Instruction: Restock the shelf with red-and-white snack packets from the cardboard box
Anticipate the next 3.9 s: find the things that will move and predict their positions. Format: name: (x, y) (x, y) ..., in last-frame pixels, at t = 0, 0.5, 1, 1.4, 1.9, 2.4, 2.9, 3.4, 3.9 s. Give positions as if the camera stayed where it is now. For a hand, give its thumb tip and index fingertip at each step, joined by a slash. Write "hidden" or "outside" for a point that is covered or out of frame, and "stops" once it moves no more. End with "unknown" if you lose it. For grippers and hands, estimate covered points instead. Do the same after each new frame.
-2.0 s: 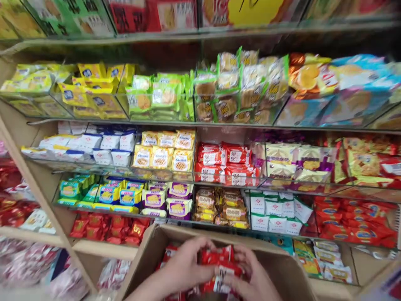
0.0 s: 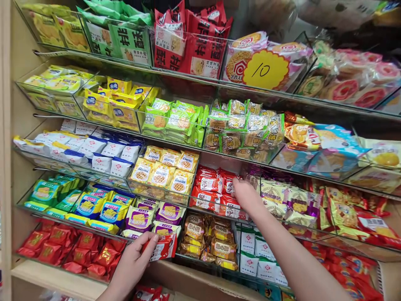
red-and-white snack packet: (237, 183) (227, 184) (231, 191) (231, 191) hidden hidden hidden hidden hidden
red-and-white snack packet: (162, 247) (162, 248) (171, 267) (183, 289) (236, 186) (231, 189) (229, 191) (225, 190) (230, 191)
right hand: (236, 190)/(234, 186) (228, 191)/(228, 175) (228, 208)/(227, 204) (197, 274)/(194, 261) (243, 196)/(243, 184) (234, 196)/(235, 187) (231, 193)/(227, 177) (225, 189)/(222, 184) (236, 194)/(233, 191)

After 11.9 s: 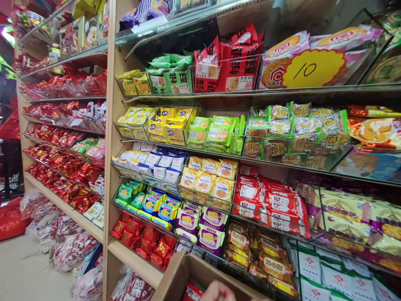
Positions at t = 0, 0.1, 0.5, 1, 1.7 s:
red-and-white snack packet: hidden outside (245, 283) (254, 267) (249, 169)

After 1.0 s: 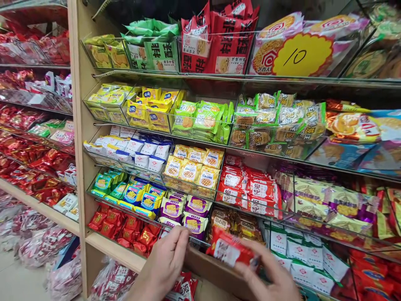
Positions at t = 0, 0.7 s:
red-and-white snack packet: (232, 251) (234, 160)
left hand: (187, 233)/(188, 241) (181, 248)/(184, 242)
right hand: (248, 252)/(247, 233) (235, 159)/(237, 156)

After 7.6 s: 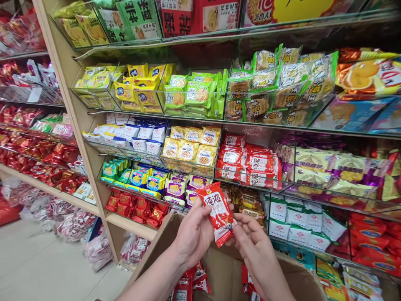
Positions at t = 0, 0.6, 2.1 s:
red-and-white snack packet: (217, 213) (252, 172) (232, 140)
left hand: (212, 206)/(213, 189) (191, 213)/(193, 201) (183, 221)/(185, 212)
right hand: (235, 225)/(233, 217) (256, 182)/(263, 173) (233, 134)/(234, 132)

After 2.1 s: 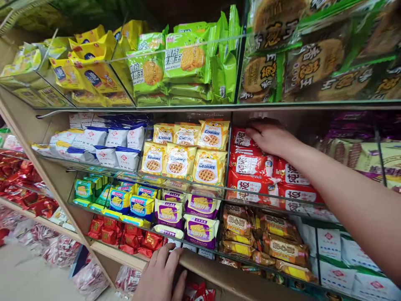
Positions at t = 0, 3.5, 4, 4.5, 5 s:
left hand: (181, 270)/(185, 252) outside/(233, 298) (211, 292)/(226, 272) (204, 285)/(217, 283) outside/(243, 255)

